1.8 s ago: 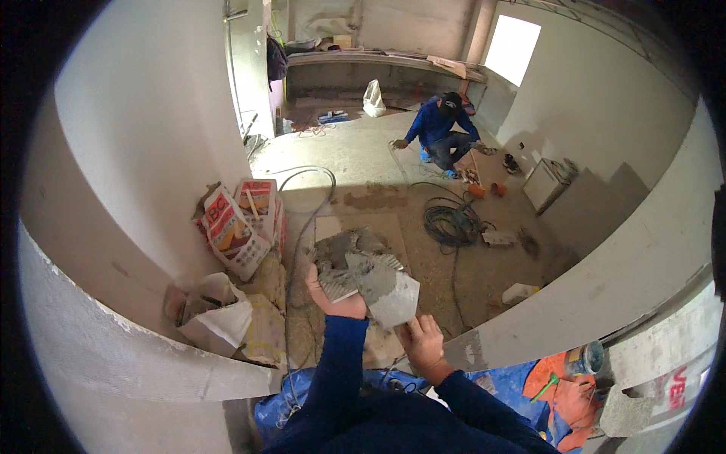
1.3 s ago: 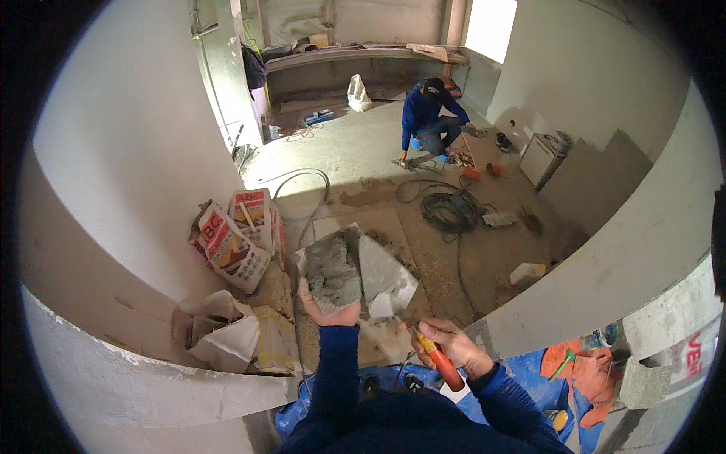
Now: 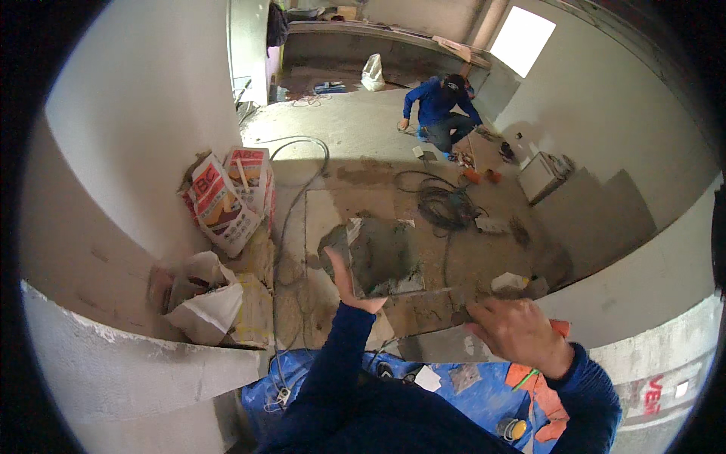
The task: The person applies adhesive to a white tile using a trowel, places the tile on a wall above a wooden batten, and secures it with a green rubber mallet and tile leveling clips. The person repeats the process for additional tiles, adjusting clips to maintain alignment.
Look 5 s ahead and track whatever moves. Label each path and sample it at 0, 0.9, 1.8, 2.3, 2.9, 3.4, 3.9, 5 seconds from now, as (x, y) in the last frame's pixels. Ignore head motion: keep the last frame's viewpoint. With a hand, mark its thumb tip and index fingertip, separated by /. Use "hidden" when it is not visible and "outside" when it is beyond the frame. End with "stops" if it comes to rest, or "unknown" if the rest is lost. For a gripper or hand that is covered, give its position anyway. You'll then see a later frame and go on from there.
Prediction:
square white tile with mortar on its back: (386, 258) (381, 279) (373, 269) (371, 248) (382, 235) (343, 226) (373, 255) (400, 308)
trowel with orange handle: (451, 302) (467, 273) (456, 275) (437, 267) (416, 280) (455, 300) (465, 300) (470, 252)
left hand: (324, 248)/(365, 227) (326, 256)/(364, 237) (312, 257)/(345, 234) (325, 241)/(353, 216) (328, 233)/(358, 209) (286, 236)/(311, 203) (316, 246)/(357, 227) (349, 260)/(394, 258)
right hand: (473, 328)/(476, 311) (499, 291)/(487, 267) (459, 312)/(464, 296) (442, 313)/(447, 294) (434, 311)/(435, 289) (460, 333)/(465, 317) (488, 335)/(486, 313) (502, 254)/(505, 247)

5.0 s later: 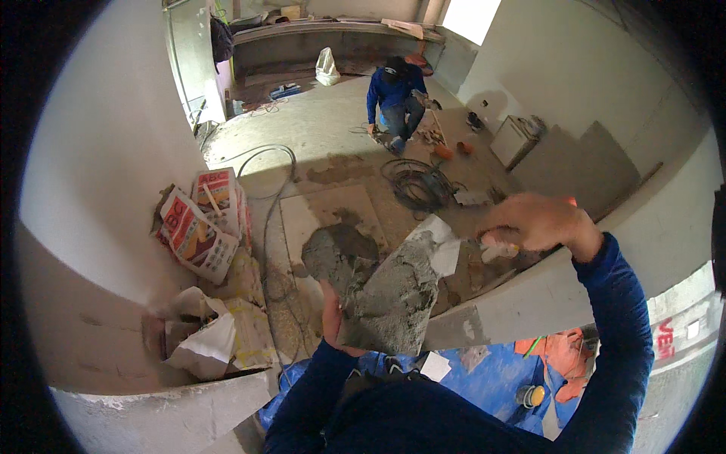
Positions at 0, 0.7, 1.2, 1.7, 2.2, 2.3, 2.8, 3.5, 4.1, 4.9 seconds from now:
square white tile with mortar on its back: (386, 316) (344, 294) (338, 293) (346, 298) (362, 301) (364, 297) (348, 244) (327, 266) (338, 257) (336, 256)
trowel with orange handle: (448, 247) (430, 241) (438, 288) (446, 250) (422, 256) (416, 263) (439, 276) (420, 282) (415, 302) (444, 267)
left hand: (324, 278)/(370, 264) (298, 299)/(325, 278) (295, 294)/(324, 272) (320, 288)/(353, 269) (325, 296)/(351, 275) (329, 290)/(355, 270) (320, 251)/(340, 223) (295, 270)/(320, 234) (292, 271)/(295, 236) (298, 274)/(321, 245)
right hand: (483, 244)/(485, 234) (483, 255)/(473, 259) (477, 285)/(479, 292) (478, 272)/(468, 251) (453, 285)/(442, 266) (454, 292)/(444, 271) (467, 307)/(454, 285) (453, 326)/(446, 328) (456, 328)/(455, 340) (486, 305)/(482, 283)

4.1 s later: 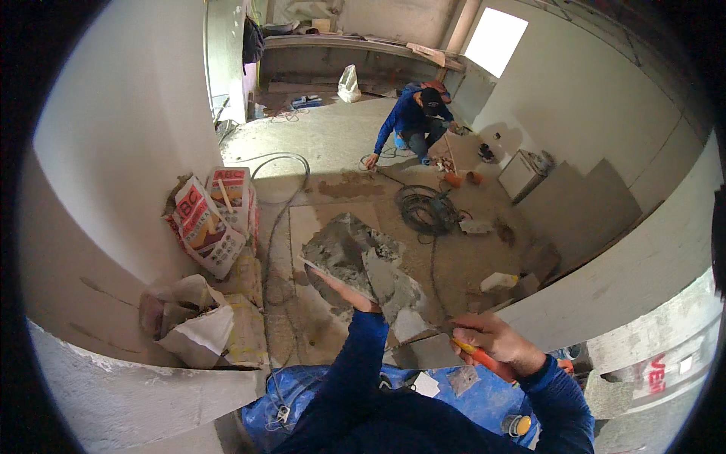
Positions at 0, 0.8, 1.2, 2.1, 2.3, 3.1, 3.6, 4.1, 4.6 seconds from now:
square white tile with mortar on its back: (352, 259) (347, 261) (347, 268) (313, 253) (285, 306) (330, 342) (418, 375) (522, 387) (559, 368)
trowel with orange handle: (415, 314) (447, 283) (454, 272) (421, 270) (397, 329) (342, 314) (342, 314) hidden hidden
left hand: (308, 265)/(312, 234) (309, 273)/(335, 248) (296, 270)/(322, 240) (267, 272)/(282, 242) (259, 308)/(261, 291) (335, 344)/(325, 327) (421, 397)/(412, 376) (519, 403)/(521, 384) (559, 374)/(558, 365)
right hand: (456, 334)/(454, 346) (486, 312)/(484, 293) (477, 300)/(478, 276) (413, 303)/(424, 298) (398, 338)/(403, 333) (424, 408)/(427, 405) (481, 420)/(479, 421) (513, 451)/(506, 453) (536, 445)/(529, 447)

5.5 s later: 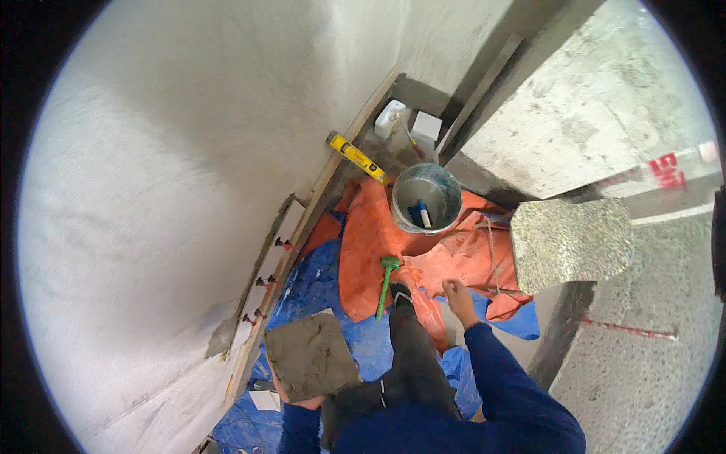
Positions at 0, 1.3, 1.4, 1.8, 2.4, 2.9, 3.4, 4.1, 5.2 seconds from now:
square white tile with mortar on its back: (311, 356) (311, 319) (309, 320) (304, 324) (306, 338) (295, 347) (294, 350) (286, 359) (293, 338)
left hand: (274, 358)/(296, 336) (296, 337)/(293, 320) (293, 338)/(289, 320) (289, 346)/(283, 328) (294, 360)/(284, 344) (281, 358)/(277, 345) (272, 349)/(271, 335) (269, 366)/(268, 353) (284, 375)/(276, 348)
right hand: (444, 282)/(448, 282) (414, 180)/(413, 176) (422, 180)/(420, 175) (353, 219)/(346, 213) (316, 296)/(308, 295) (294, 319)/(283, 315) (305, 331)/(296, 323) (294, 336)/(287, 331) (299, 306)/(297, 305)

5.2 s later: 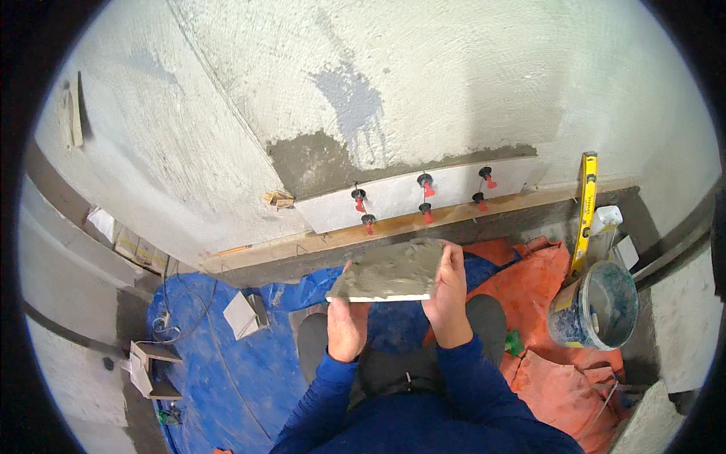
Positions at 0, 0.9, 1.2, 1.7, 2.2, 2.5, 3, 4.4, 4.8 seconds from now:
square white tile with mortar on its back: (389, 274) (333, 223) (337, 225) (367, 240) (379, 245) (372, 247) (308, 178) (315, 174) (317, 169)
left hand: (318, 292)/(349, 262) (298, 242)/(354, 230) (300, 242)/(364, 236) (325, 256)/(371, 247) (333, 259)/(390, 257) (330, 253)/(387, 253) (289, 194)/(337, 187) (326, 195)/(330, 189) (331, 195)/(331, 188)
right hand: (445, 250)/(442, 247) (359, 164)/(390, 171) (363, 170)/(393, 176) (355, 262)/(417, 188) (390, 221)/(427, 199) (393, 236)/(414, 214) (333, 167)/(345, 151) (337, 152)/(350, 138) (341, 146)/(353, 133)

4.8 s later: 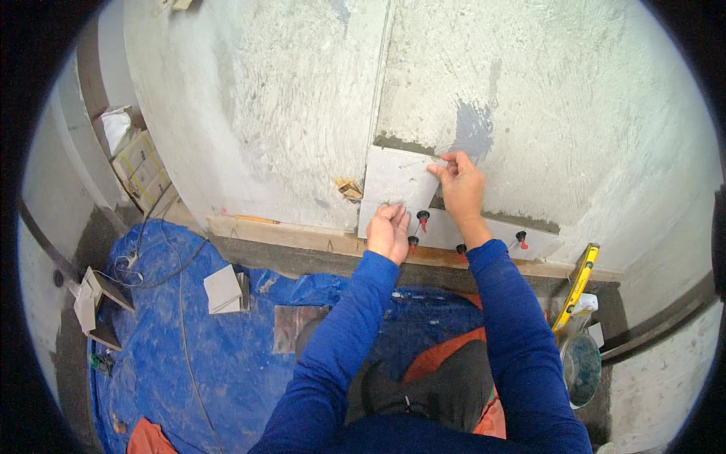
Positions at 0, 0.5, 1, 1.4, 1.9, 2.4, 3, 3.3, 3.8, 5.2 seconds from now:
left hand: (393, 206)/(393, 199) (390, 199)/(394, 198) (384, 192)/(388, 205) (381, 192)/(384, 204) (376, 194)/(377, 204) (375, 194)/(376, 209) (270, 257)/(273, 259) (209, 321)/(210, 325) (236, 314)/(234, 311) (308, 286)/(299, 282)
right hand: (431, 168)/(445, 162) (430, 167)/(443, 158) (420, 169)/(447, 157) (419, 169)/(445, 158) (418, 166)/(444, 156) (416, 166)/(442, 159) (541, 321)/(540, 322) (566, 376)/(568, 374) (568, 390)/(571, 393) outside

